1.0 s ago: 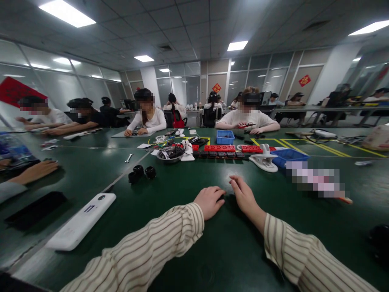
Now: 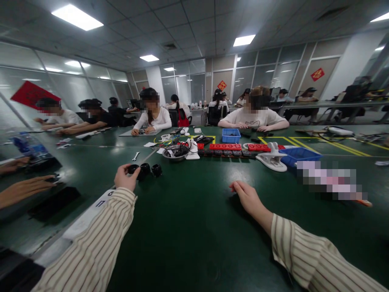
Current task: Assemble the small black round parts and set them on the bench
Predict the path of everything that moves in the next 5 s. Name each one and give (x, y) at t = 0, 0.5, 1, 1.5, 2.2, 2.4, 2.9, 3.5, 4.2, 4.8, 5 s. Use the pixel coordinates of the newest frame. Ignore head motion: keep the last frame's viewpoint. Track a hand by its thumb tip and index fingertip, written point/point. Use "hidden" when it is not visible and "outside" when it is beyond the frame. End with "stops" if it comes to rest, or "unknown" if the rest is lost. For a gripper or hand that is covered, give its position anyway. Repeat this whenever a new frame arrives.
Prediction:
small black round part: hidden hidden hidden hidden outside outside (383, 238) (292, 206) (238, 186) (231, 194) (231, 195)
left hand: (139, 168)/(130, 165) (144, 171)/(136, 167) (155, 171)/(150, 166) (168, 175)/(167, 173) (274, 237)/(264, 207) (289, 244)/(277, 212) (273, 241)/(270, 213) (230, 203)/(228, 193) (235, 196)/(234, 190) (230, 214)/(233, 191) (229, 206)/(232, 194)
right hand: (234, 182)/(230, 189) (232, 182)/(229, 191) (232, 183)/(229, 192) (231, 183)/(228, 192) (275, 161)/(266, 163) (386, 184)/outside (373, 224)/(384, 223) (233, 192)/(230, 191) (232, 185)/(237, 181) (221, 199)/(229, 189) (224, 198)/(229, 191)

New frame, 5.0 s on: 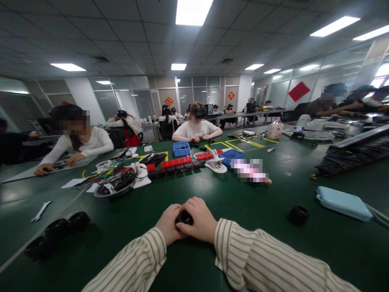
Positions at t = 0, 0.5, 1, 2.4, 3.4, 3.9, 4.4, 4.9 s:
small black round part: (185, 218) (182, 227) (184, 220) (182, 233) (182, 234) (186, 226) (184, 234) (184, 223)
left hand: (186, 231)/(188, 214) (188, 235)/(191, 214) (186, 234)/(186, 215) (185, 236)/(189, 223) (186, 237)/(189, 221) (192, 244)/(189, 213) (185, 239)/(190, 226) (190, 240)/(187, 221)
right hand: (179, 226)/(182, 214) (179, 236)/(172, 223) (176, 231)/(183, 216) (179, 238)/(176, 238) (184, 238)/(178, 242) (180, 221)/(184, 212) (184, 241)/(178, 242) (176, 228)/(183, 215)

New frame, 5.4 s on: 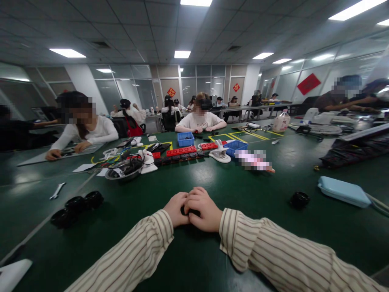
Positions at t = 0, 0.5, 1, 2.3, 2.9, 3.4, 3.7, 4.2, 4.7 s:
left hand: (191, 219)/(195, 209) (197, 220)/(192, 203) (191, 218)/(192, 210) (191, 218)/(196, 201) (193, 218)/(196, 205) (196, 223)/(198, 202) (195, 218)/(195, 205) stops
right hand: (192, 215)/(188, 217) (184, 206)/(189, 197) (192, 214)/(187, 216) (190, 205)/(186, 201) (186, 207)/(188, 205) (186, 207)/(185, 198) (185, 206)/(190, 199) (185, 214)/(184, 205) (188, 209)/(188, 205)

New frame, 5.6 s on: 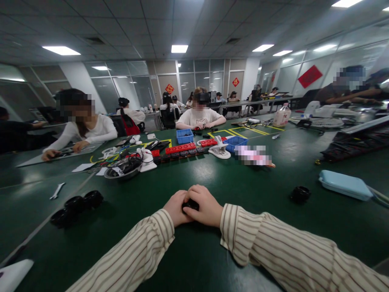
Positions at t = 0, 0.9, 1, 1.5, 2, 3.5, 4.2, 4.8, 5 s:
right hand: (186, 209)/(186, 204) (184, 207)/(189, 200) (185, 207)/(188, 203) (188, 208)/(185, 201) (188, 206)/(187, 203) (186, 208)/(186, 199) (190, 211)/(186, 213) (185, 207)/(189, 202) (191, 211)/(186, 211)

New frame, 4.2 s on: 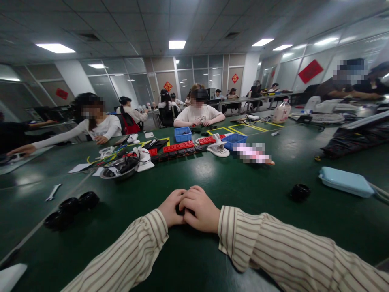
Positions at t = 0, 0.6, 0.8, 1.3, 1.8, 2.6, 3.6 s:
left hand: (188, 217)/(192, 204) (189, 215)/(192, 201) (188, 216)/(191, 205) (192, 221)/(194, 196) (188, 216)/(191, 203) (191, 217)/(191, 198) (192, 218)/(192, 200)
right hand: (187, 211)/(182, 214) (181, 207)/(185, 202) (188, 212)/(182, 211) (184, 204)/(184, 197) (187, 210)/(180, 207) (180, 210)/(182, 200) (180, 208)/(183, 195)

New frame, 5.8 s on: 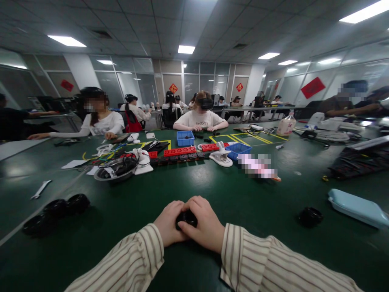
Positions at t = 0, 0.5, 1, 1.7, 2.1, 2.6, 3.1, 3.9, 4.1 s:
left hand: (188, 231)/(189, 215) (186, 231)/(192, 211) (189, 230)/(192, 209) (188, 232)/(190, 213) (191, 236)/(191, 209) (192, 235)/(188, 210) (192, 235)/(185, 209) (190, 241)/(192, 212) (194, 244)/(191, 207)
right hand: (182, 222)/(184, 214) (183, 224)/(181, 209) (188, 226)/(181, 218) (189, 226)/(181, 219) (186, 226)/(182, 209) (183, 219)/(186, 202) (181, 221)/(185, 207) (187, 230)/(181, 220) (182, 222)/(185, 210)

